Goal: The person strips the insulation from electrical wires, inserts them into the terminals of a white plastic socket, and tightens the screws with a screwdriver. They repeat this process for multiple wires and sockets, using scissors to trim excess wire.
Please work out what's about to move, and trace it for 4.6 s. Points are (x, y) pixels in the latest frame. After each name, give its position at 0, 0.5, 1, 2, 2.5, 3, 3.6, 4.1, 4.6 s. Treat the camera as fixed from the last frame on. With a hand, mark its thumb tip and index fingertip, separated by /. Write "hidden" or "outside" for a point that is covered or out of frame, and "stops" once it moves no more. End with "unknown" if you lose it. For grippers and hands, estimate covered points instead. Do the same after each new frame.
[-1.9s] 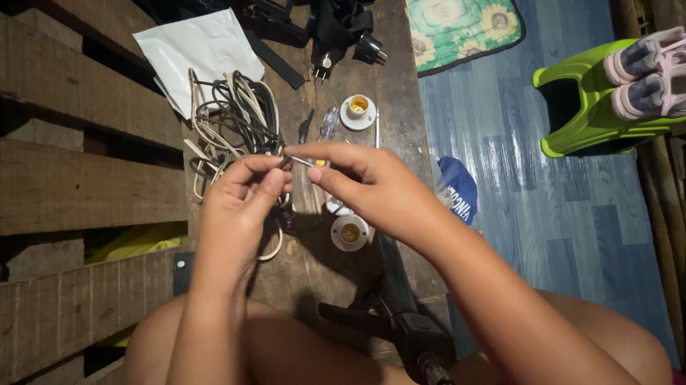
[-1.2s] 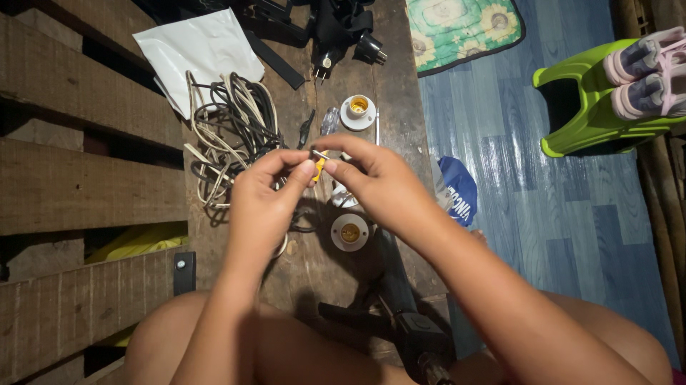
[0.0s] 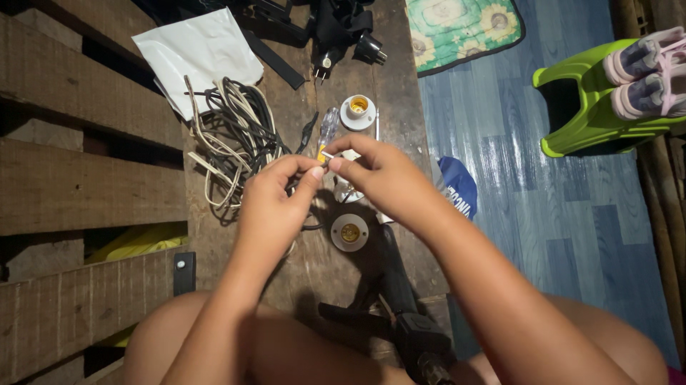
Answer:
black-handled screwdriver: (337, 158) (366, 181) (340, 175) (363, 176) (354, 173) (344, 170) (351, 177) (357, 183) (344, 165)
bundle of black and white wires: (236, 144) (238, 144) (238, 145) (240, 149) (239, 154) stops
left hand: (318, 171)/(317, 166) (331, 173)/(331, 169) (322, 169)/(330, 171) (339, 171)/(342, 170) (334, 167)/(336, 165) (331, 169)/(331, 167) (330, 172)/(340, 177) (337, 184)/(335, 178) (332, 173)/(336, 175)
right hand: (333, 164)/(329, 155) (368, 192)/(356, 174) (340, 182)/(334, 161) (359, 186)/(355, 169) (357, 186)/(348, 170) (348, 178)/(343, 168) (365, 172)/(361, 157) (349, 186)/(335, 169) (348, 175)/(349, 168)

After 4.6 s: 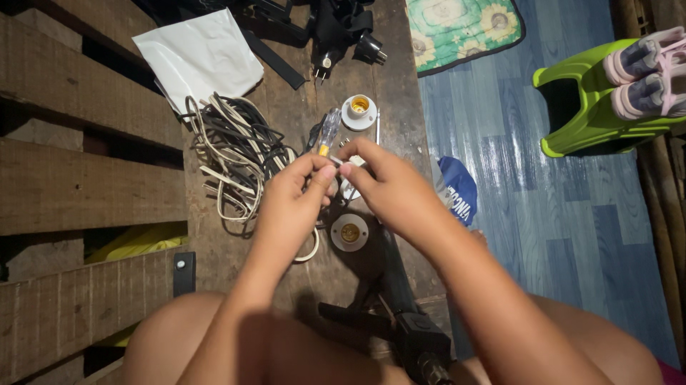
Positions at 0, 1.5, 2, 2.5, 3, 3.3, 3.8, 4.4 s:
black-handled screwdriver: (343, 164) (363, 184) (383, 179) (331, 169) (333, 160) (322, 150) (345, 148) hidden
bundle of black and white wires: (238, 158) (235, 149) (237, 149) (240, 144) (239, 145) (238, 145) (238, 148) (231, 155)
left hand: (331, 172)/(334, 175) (306, 212)/(300, 199) (275, 187)/(275, 173) (273, 180)/(274, 157) (285, 177)/(287, 168) (298, 181)/(302, 180) (286, 172)/(294, 172) (297, 193)/(297, 187)
right hand: (346, 174)/(347, 167) (352, 189)/(361, 197) (370, 184)/(382, 181) (315, 179)/(318, 179) (302, 168)/(301, 165) (313, 164)/(309, 169) (331, 159)/(319, 159) (348, 235)/(353, 202)

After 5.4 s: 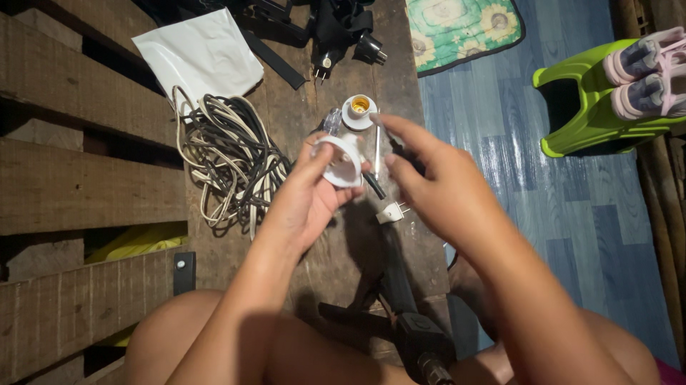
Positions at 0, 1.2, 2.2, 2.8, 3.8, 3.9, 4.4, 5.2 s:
black-handled screwdriver: (403, 152) (376, 159) (392, 171) (397, 214) (441, 186) (426, 188) (415, 188) (420, 183)
white plastic bulb socket: (339, 161) (335, 148) (347, 171) (356, 209) (375, 176) (373, 190) (361, 187) (355, 185)
left hand: (324, 145)/(335, 135) (319, 144)/(323, 119) (328, 170)/(333, 149) (330, 204)/(351, 178) (373, 194)/(368, 157) (368, 199)/(365, 166) (353, 196)/(348, 161) (334, 193)/(339, 158)
right hand: (392, 170)/(384, 129) (382, 169)/(383, 157) (396, 182)/(407, 180) (428, 251)/(416, 231) (454, 206)/(456, 184) (444, 193)/(454, 190) (417, 194)/(428, 186) (437, 208)/(437, 187)

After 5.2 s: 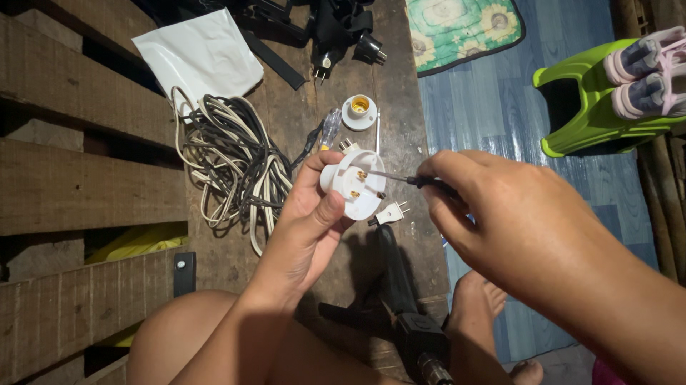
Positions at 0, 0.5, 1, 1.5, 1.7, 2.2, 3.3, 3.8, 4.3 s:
black-handled screwdriver: (420, 182) (416, 188) (411, 178) (423, 160) (431, 149) (413, 170) (398, 171) (392, 182) (394, 194)
white plastic bulb socket: (355, 184) (356, 188) (351, 179) (357, 158) (368, 164) (352, 154) (354, 160) (361, 170) (372, 196)
left hand: (334, 191)/(339, 156) (341, 200)/(342, 161) (334, 192)/(335, 154) (358, 181)/(344, 135) (367, 188)/(354, 141) (344, 176)/(335, 131) (327, 173)/(339, 141) (340, 165)/(357, 151) (357, 172)/(376, 181)
right hand: (438, 206)/(437, 185) (429, 207)/(434, 189) (411, 193)/(426, 170) (427, 173)/(427, 156) (426, 174)/(446, 159) (428, 188)/(431, 172) (392, 188)/(412, 162) (413, 199)/(411, 189) (418, 199)/(419, 194)

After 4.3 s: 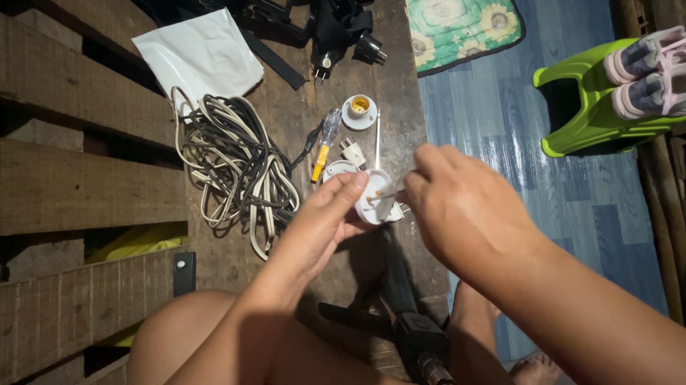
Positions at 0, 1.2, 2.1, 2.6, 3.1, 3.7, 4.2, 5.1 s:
white plastic bulb socket: (373, 197) (357, 237) stops
bundle of black and white wires: (236, 166) (236, 166) (239, 156) (236, 157) (233, 157) (234, 157) (231, 150) (235, 156)
orange-handled scissors: hidden hidden (451, 219) (385, 187) (366, 167) (376, 174) (394, 185) (381, 189)
left hand: (357, 172)/(377, 181) (266, 155)/(232, 122) (320, 157)/(340, 155) (340, 148)/(351, 151) (311, 133)/(322, 138) (333, 144)/(343, 147) (315, 154)/(323, 144) (333, 160)/(336, 161)
right hand: (419, 199)/(420, 195) (496, 265)/(507, 269) (440, 193)/(439, 167) (355, 193)/(354, 146) (380, 198)/(369, 156) (384, 207)/(388, 155) (399, 217)/(394, 176) (380, 247)/(385, 184)

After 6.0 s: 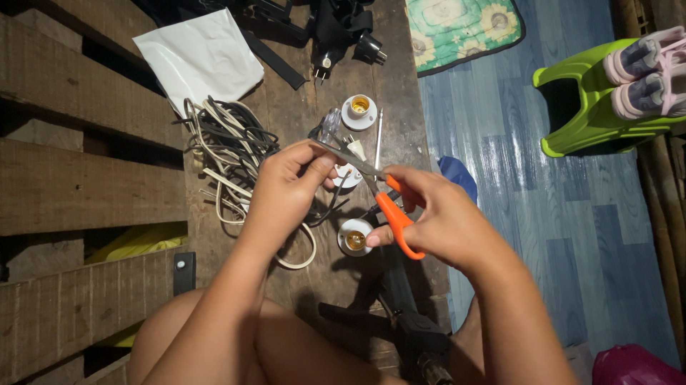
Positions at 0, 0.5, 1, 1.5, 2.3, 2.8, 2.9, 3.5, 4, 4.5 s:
orange-handled scissors: (381, 190) (374, 189) (379, 186) (430, 141) (402, 123) stops
left hand: (331, 159)/(340, 163) (328, 156)/(338, 166) (332, 156)/(337, 156) (318, 143)/(327, 144) (345, 170)/(345, 163) (342, 171)/(342, 165) (342, 168)/(344, 164) (345, 173)/(344, 168) (346, 182)/(349, 174) (355, 183)/(352, 177)
right hand: (368, 252)/(390, 176) (358, 250)/(379, 169) (371, 244)/(387, 176) (430, 161)/(445, 138) (350, 164)/(358, 172) (349, 176)/(358, 178) (355, 173)/(367, 179) (354, 171)/(363, 170) (383, 195)/(365, 181) (390, 198)/(377, 187)

